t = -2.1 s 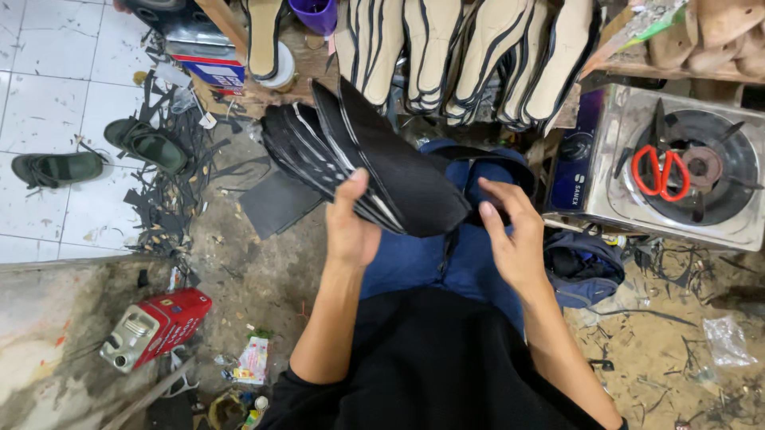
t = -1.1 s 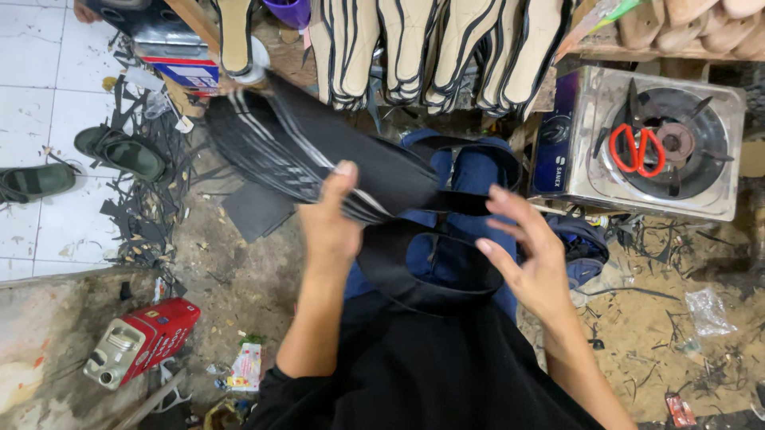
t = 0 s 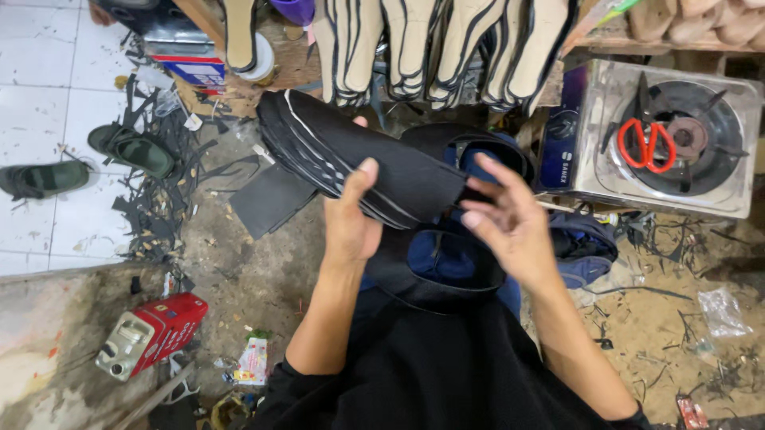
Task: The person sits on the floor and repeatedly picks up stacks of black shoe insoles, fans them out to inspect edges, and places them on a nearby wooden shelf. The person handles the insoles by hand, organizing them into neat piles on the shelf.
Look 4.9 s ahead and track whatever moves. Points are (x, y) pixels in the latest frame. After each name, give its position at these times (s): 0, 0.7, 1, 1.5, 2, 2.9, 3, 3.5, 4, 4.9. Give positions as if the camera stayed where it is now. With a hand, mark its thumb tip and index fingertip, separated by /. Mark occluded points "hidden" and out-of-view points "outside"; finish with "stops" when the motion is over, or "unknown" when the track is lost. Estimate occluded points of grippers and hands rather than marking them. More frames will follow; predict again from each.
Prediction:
stack of black shoe uppers: (356, 161) (219, 166) (289, 158) (372, 150) (310, 152) (393, 155) (383, 153) (324, 163) (371, 152) (300, 148)
black shoe upper: hidden hidden hidden (399, 154) (525, 134) hidden hidden hidden hidden hidden
black shoe upper: hidden hidden hidden hidden hidden (421, 156) (424, 151) (459, 162) hidden hidden
black shoe upper: hidden hidden hidden hidden hidden hidden hidden hidden (423, 152) (434, 247)
left hand: (371, 170)/(361, 122) (200, 170)/(215, 121) (251, 165)/(280, 115) (401, 178)/(387, 132) (316, 158)/(323, 114) (420, 186)/(406, 135) (412, 172)/(404, 134) (317, 153)/(337, 144) (386, 161)/(402, 138) (257, 158)/(298, 123)
right hand: (471, 217)/(485, 168) (502, 306)/(494, 289) (522, 303)/(516, 289) (491, 263)/(514, 203) (566, 223)/(579, 201) (469, 223)/(475, 173) (473, 211)/(478, 173) (518, 207)/(515, 174) (460, 208)/(465, 180) (488, 305)/(482, 268)

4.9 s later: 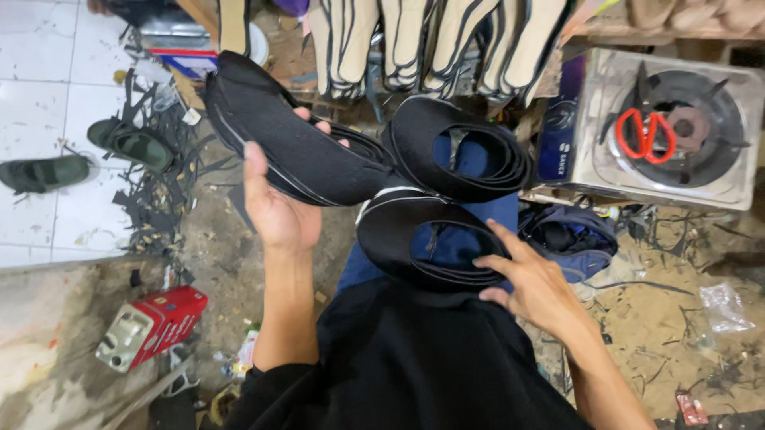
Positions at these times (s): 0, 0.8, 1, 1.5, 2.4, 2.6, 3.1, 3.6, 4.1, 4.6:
stack of black shoe uppers: (293, 137) (290, 136) (246, 139) (256, 138) (381, 117) (357, 131) (271, 137) (401, 134) (368, 120) (333, 132)
black shoe upper: (296, 131) (514, 168) (554, 172) (503, 160) hidden hidden hidden hidden hidden hidden
black shoe upper: hidden (294, 131) (252, 136) (261, 133) (445, 136) (501, 123) (445, 247) hidden hidden hidden
black shoe upper: hidden hidden hidden hidden hidden hidden hidden (414, 134) (456, 119) (459, 145)
left hand: (249, 147)/(291, 113) (251, 148)/(305, 119) (206, 158)/(247, 119) (206, 160)/(248, 119) (408, 153)/(420, 127) (307, 135)/(371, 117) (217, 159)/(268, 114) (363, 144)/(427, 133) (349, 142)/(389, 111) (288, 143)/(328, 115)
right hand: (484, 298)/(479, 260) (565, 253)/(576, 231) (584, 245)/(598, 230) (559, 233)/(566, 208) (477, 206)/(491, 163) (530, 211)/(541, 185) (506, 305)/(492, 247) (453, 213)/(460, 174) (505, 194)/(511, 170) (509, 197)/(508, 165)

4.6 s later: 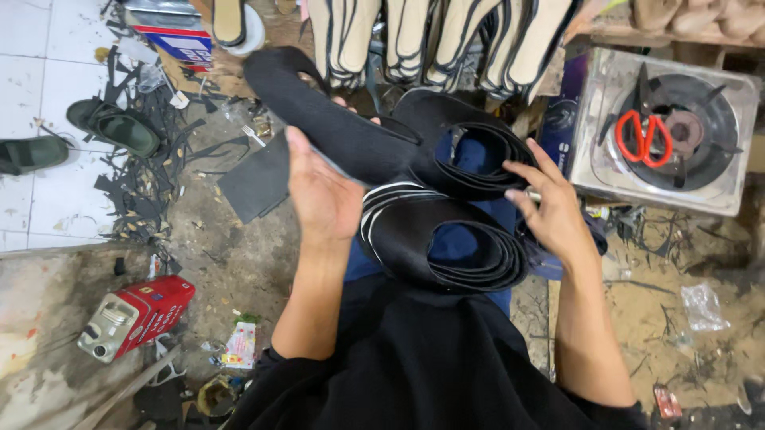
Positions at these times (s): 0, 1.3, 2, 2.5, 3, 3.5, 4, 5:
stack of black shoe uppers: (335, 123) (432, 242) (428, 145) (435, 144) (429, 142) (453, 144) (516, 120) (473, 114)
left hand: (287, 132)/(330, 105) (353, 209)/(360, 200) (425, 181)/(436, 165) (398, 175)/(407, 152) (421, 173)/(429, 154) (359, 175)/(397, 145) (476, 227)/(457, 153) (439, 188)/(418, 163)
right hand: (508, 195)/(509, 163) (475, 288)/(453, 257) (452, 213)/(472, 171) (495, 195)/(493, 175) (479, 190)/(476, 164) (532, 187)/(477, 157) (547, 157)/(507, 142) (525, 159)/(499, 140)

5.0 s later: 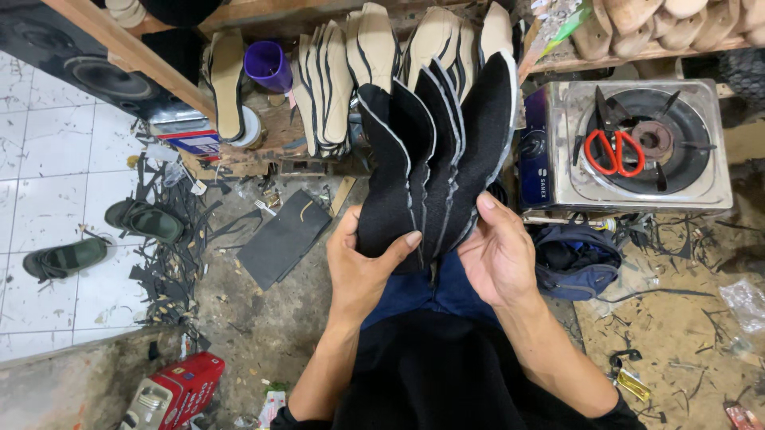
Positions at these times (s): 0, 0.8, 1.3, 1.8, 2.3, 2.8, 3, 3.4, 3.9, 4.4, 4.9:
stack of black shoe uppers: (433, 167) (433, 175) (426, 170) (442, 167) (455, 176) (446, 167) (448, 166) (462, 167) (460, 176) (461, 180) (438, 197)
left hand: (416, 235)/(393, 216) (406, 236)/(386, 208) (405, 236)/(386, 207) (404, 233)/(389, 203) (409, 236)/(399, 211) (414, 241)/(404, 207) (409, 239)/(403, 206) (412, 236)/(413, 218) (418, 234)/(410, 210) (414, 228)/(414, 204) (395, 225)/(398, 204)
right hand: (488, 197)/(461, 184) (483, 196)/(457, 195) (491, 204)/(460, 184) (460, 210)/(463, 174) (467, 216)/(476, 175) (464, 217)/(471, 176) (465, 219)/(473, 177) (461, 231)/(463, 181) (491, 203)/(452, 185) (494, 203)/(456, 186) (475, 234)/(442, 207)

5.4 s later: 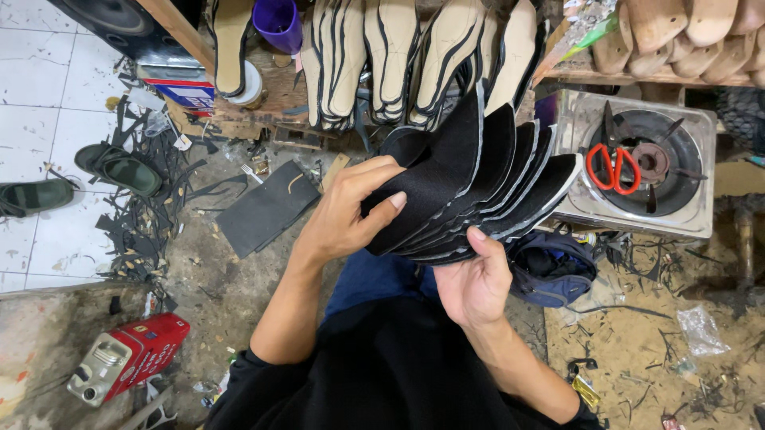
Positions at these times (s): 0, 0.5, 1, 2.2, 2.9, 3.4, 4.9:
stack of black shoe uppers: (466, 185) (466, 182) (469, 177) outside outside stops
stack of black shoe uppers: (398, 165) (398, 165) (398, 165) (398, 165) (453, 175) (485, 136) (470, 150)
left hand: (404, 200)/(409, 183) (405, 199)/(417, 171) (428, 208)/(431, 174) outside (422, 140)/(405, 105) (391, 167)/(355, 134) (475, 220)/(469, 153)
right hand: (477, 229)/(447, 198) (477, 228)/(449, 196) (472, 226)/(446, 200) (543, 204)/(525, 183) (454, 224)/(456, 198) (482, 201)/(486, 184) (458, 244)/(468, 218)

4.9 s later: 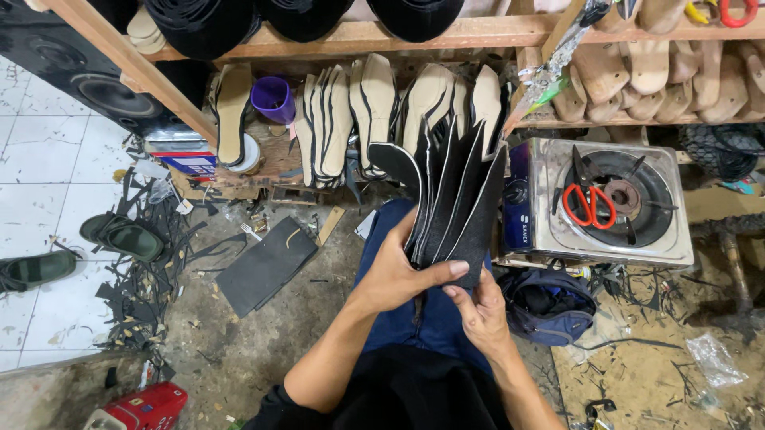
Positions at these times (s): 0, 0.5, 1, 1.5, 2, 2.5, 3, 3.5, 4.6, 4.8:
stack of black shoe uppers: (448, 203) (447, 223) (446, 237) (454, 219) (437, 14) outside outside outside hidden hidden
stack of black shoe uppers: hidden hidden hidden hidden hidden hidden hidden outside (437, 234) (441, 234)
left hand: (459, 266)/(448, 206) (447, 232)/(414, 189) (421, 255)/(429, 216) (429, 219)/(394, 155) (419, 1)/outside outside outside (442, 252)/(451, 231) (443, 268)/(446, 246) (441, 266)/(448, 251)
right hand: (450, 289)/(457, 263) (456, 300)/(458, 278) (489, 295)/(529, 238) (506, 206)/(507, 185) outside outside unknown

